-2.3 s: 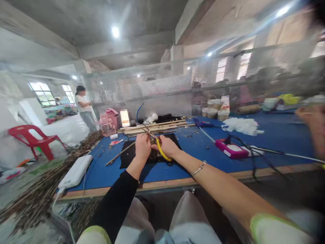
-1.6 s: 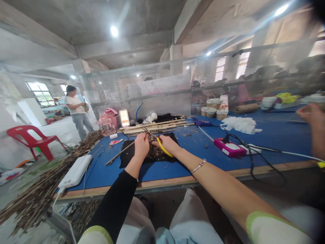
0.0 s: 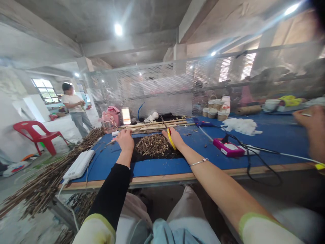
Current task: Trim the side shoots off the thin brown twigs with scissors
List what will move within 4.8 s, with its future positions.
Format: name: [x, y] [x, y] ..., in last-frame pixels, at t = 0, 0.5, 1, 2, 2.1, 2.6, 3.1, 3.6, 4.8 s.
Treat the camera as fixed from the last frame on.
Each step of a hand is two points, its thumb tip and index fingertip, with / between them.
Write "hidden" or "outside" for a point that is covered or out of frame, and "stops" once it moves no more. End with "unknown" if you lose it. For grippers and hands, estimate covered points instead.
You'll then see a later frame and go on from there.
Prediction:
scissors with yellow and red handles: [168, 131] [168, 130] [174, 126] [180, 125] [180, 125] [175, 126] [169, 128] [164, 132] [161, 136]
thin brown twig: [122, 137] [152, 135] hidden hidden hidden hidden [139, 137] [154, 147] [163, 153]
left hand: [131, 134]/[132, 133] [151, 136]/[154, 134] unknown
right hand: [163, 132]/[167, 133] [161, 133]/[165, 136] [166, 132]/[170, 132] [170, 128]/[174, 128] [170, 128]/[174, 128] [166, 131]/[170, 131] [162, 130]/[166, 134] [159, 134]/[162, 137] [156, 141]/[162, 141]

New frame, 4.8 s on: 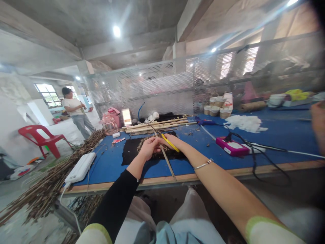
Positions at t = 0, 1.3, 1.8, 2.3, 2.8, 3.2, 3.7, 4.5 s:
thin brown twig: [164, 154] [167, 160] [165, 159] [164, 159] [164, 158] [164, 159] [165, 159] [160, 160]

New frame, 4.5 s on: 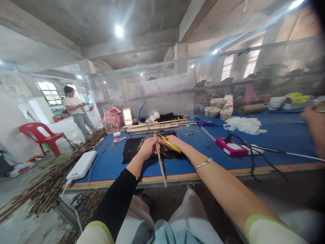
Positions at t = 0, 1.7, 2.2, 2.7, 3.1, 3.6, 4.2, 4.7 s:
thin brown twig: [160, 159] [153, 158] stops
left hand: [158, 138]/[161, 140] [155, 136]/[157, 141] [153, 134]/[155, 140] [154, 135]/[156, 140] [152, 136]/[154, 141] [152, 136]/[154, 142] [153, 137]/[154, 143] [152, 137]/[153, 145]
right hand: [157, 142]/[165, 146] [157, 146]/[162, 137] [157, 146]/[161, 137] [155, 146]/[160, 140] [153, 144]/[160, 143] stops

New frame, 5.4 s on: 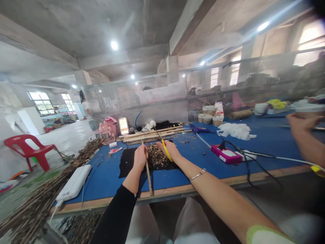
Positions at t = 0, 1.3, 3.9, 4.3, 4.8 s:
scissors with yellow and red handles: [162, 142] [174, 135] [165, 136] [182, 131] [179, 132]
thin brown twig: [147, 167] [138, 167] [155, 136] [173, 133] [170, 133]
left hand: [145, 144]/[148, 150] [136, 147]/[138, 151] [148, 132]/[147, 132] [173, 165]/[174, 164] [167, 158]/[170, 160]
right hand: [157, 143]/[163, 147] [169, 134]/[170, 142] [160, 144]/[164, 141] [172, 132]/[177, 132] [169, 135]/[174, 134]

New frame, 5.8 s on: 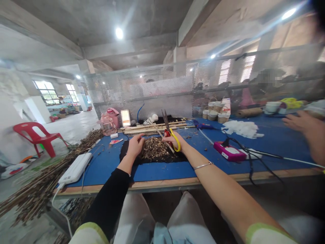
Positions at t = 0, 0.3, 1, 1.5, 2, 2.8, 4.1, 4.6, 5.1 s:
scissors with yellow and red handles: [169, 132] [166, 135] [163, 137] [161, 139] [160, 139] stops
thin brown twig: [165, 140] [159, 142] [151, 155] [157, 159] stops
left hand: [144, 139]/[144, 134] [145, 133]/[147, 130] [153, 138]/[155, 138] [157, 140]/[156, 142] stops
right hand: [163, 139]/[166, 137] [162, 144]/[163, 141] [158, 142]/[164, 141] [156, 147]/[160, 141] [155, 147]/[161, 142] [155, 146]/[160, 146] [155, 145]/[162, 143] [157, 145]/[160, 143] [155, 144]/[158, 148]

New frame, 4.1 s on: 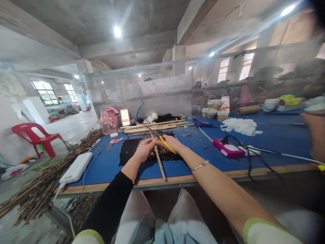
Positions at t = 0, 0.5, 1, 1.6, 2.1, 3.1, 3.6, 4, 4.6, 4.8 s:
scissors with yellow and red handles: [159, 138] [160, 138] [158, 137] [159, 138] [161, 131] [178, 134] stops
thin brown twig: [158, 157] [156, 156] [157, 156] [157, 156] [155, 133] [170, 131] stops
left hand: [157, 139]/[157, 143] [156, 139]/[158, 140] [156, 138]/[158, 141] [156, 138]/[158, 142] [150, 123]/[151, 127] [154, 135]/[153, 135] [153, 135]/[154, 135] [154, 133]/[155, 135] [155, 132]/[158, 133] [153, 131]/[157, 133]
right hand: [156, 144]/[162, 142] [157, 143]/[160, 142] [155, 143]/[158, 147] [154, 142]/[158, 145] [157, 138]/[161, 139] [171, 137]/[173, 140] stops

